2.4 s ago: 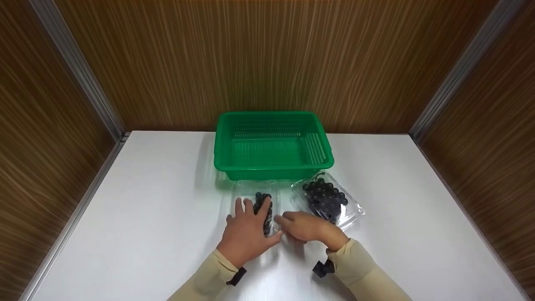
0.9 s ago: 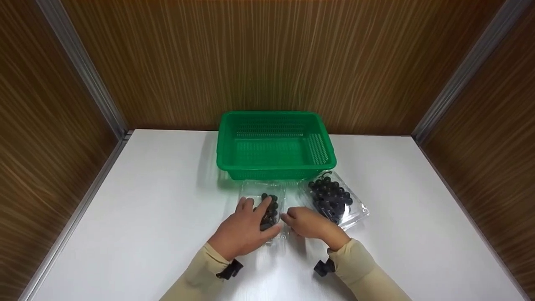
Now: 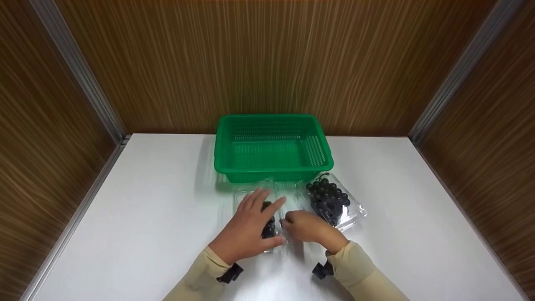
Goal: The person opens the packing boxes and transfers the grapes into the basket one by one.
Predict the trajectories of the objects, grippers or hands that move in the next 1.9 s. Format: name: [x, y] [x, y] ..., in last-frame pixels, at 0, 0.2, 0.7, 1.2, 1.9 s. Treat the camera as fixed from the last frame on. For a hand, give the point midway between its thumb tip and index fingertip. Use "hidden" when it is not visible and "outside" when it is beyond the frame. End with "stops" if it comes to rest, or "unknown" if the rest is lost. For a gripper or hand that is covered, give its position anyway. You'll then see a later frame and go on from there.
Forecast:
clear plastic clamshell box: [260, 217] [260, 217] [259, 219] [254, 219] [247, 219]
left hand: [290, 217] [293, 223] [279, 223] [249, 202] [225, 193]

